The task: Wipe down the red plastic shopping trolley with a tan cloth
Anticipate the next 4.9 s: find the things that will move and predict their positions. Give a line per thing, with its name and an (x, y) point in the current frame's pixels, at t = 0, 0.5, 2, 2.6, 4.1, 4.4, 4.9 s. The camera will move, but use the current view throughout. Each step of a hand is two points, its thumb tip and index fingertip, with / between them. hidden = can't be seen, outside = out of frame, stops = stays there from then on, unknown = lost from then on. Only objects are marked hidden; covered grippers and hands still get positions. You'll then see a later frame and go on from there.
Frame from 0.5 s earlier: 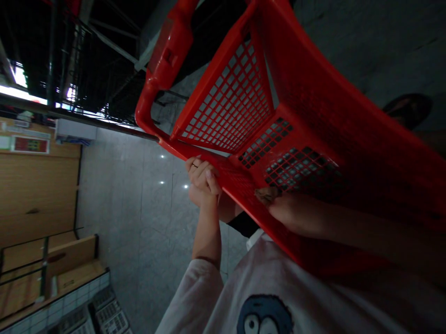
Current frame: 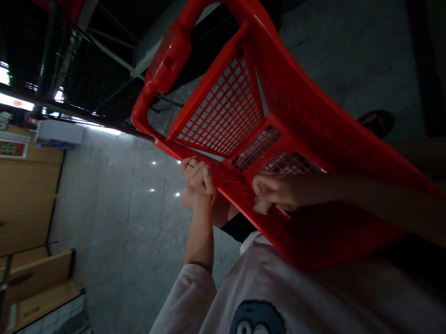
red plastic shopping trolley: (275, 137) (265, 136) (260, 131) (266, 131) (264, 132) (266, 130) (270, 133)
tan cloth: (262, 204) (223, 164) (241, 84) (204, 141) (221, 114) (215, 127) (239, 118)
left hand: (205, 170)/(211, 181) (206, 173)/(213, 183) (209, 174)/(217, 181) (211, 172)/(219, 178) (220, 173)/(225, 181) (221, 172)/(224, 178) (222, 173)/(226, 181)
right hand: (256, 198)/(263, 191) (223, 167)/(218, 164) (233, 111)/(223, 85) (207, 150)/(199, 155) (226, 103)/(226, 99) (224, 126)/(220, 126) (222, 137)/(228, 131)

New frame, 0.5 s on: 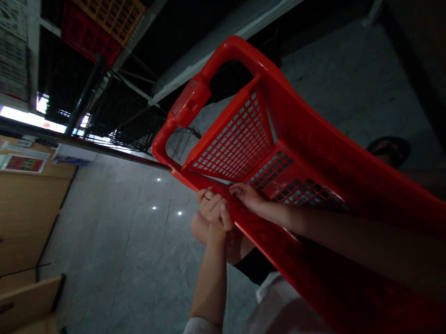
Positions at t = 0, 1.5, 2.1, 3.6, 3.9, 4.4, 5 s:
tan cloth: (235, 190) (253, 118) (216, 168) (234, 143) (227, 154) (250, 145) (261, 144)
left hand: (222, 205)/(228, 215) (225, 206)/(232, 213) (227, 204)/(234, 210) (237, 205)/(241, 214) (238, 204)/(241, 210) (238, 205)/(242, 212) (231, 125)/(245, 99)
right hand: (234, 194)/(229, 190) (245, 141)/(236, 119) (219, 176)/(211, 181) (239, 134)/(239, 130) (236, 153)/(232, 153) (233, 163)/(239, 157) (252, 146)/(252, 144)

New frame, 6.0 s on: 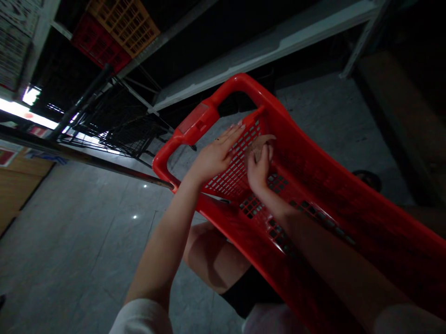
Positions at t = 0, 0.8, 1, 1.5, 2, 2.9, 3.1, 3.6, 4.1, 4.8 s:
tan cloth: (260, 145) (263, 143) (243, 157) (260, 136) (259, 136) (255, 161) (260, 144) (248, 175) (232, 185) (226, 188)
left hand: (232, 153)/(249, 128) (240, 155)/(250, 127) (241, 151)/(249, 127) (241, 146)/(250, 127) (241, 146)/(250, 128) (243, 146)/(249, 128) (244, 148)/(251, 128) (249, 152)/(252, 129) (248, 151)/(250, 128) (237, 144)/(250, 128)
right hand: (253, 153)/(259, 141) (257, 149)/(266, 131) (234, 167)/(237, 152) (262, 144)/(257, 132) (260, 139)/(263, 127) (258, 167)/(258, 156) (260, 155)/(259, 141) (247, 178)/(247, 168) (227, 192)/(220, 190) (222, 197)/(215, 193)

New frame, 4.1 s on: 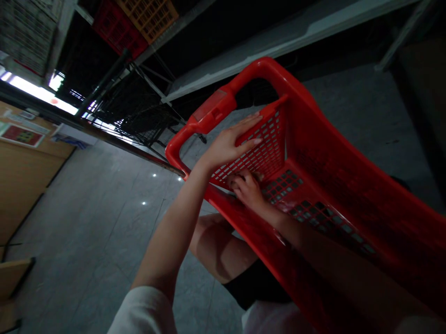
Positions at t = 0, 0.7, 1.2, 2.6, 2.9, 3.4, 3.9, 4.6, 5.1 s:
red plastic shopping trolley: (296, 180) (295, 178) (288, 173) (303, 181) (300, 177) (302, 177) (305, 181) (307, 182) (308, 187)
tan cloth: (240, 179) (235, 182) (244, 166) (244, 191) (256, 180) (253, 177) (254, 183) (252, 175) (292, 165)
left hand: (264, 143)/(267, 120) (252, 136)/(267, 119) (257, 133)/(269, 120) (253, 136)/(268, 118) (256, 135)/(270, 118) (257, 135)/(269, 118) (256, 136)/(269, 119) (256, 136)/(274, 117) (254, 138)/(277, 119)
right hand: (236, 186)/(228, 184) (230, 191)/(223, 186) (245, 168)/(243, 164) (246, 199)/(242, 197) (265, 177)/(263, 172) (253, 184)/(248, 180) (267, 173)/(260, 164) (253, 184)/(248, 181) (290, 169)/(290, 163)

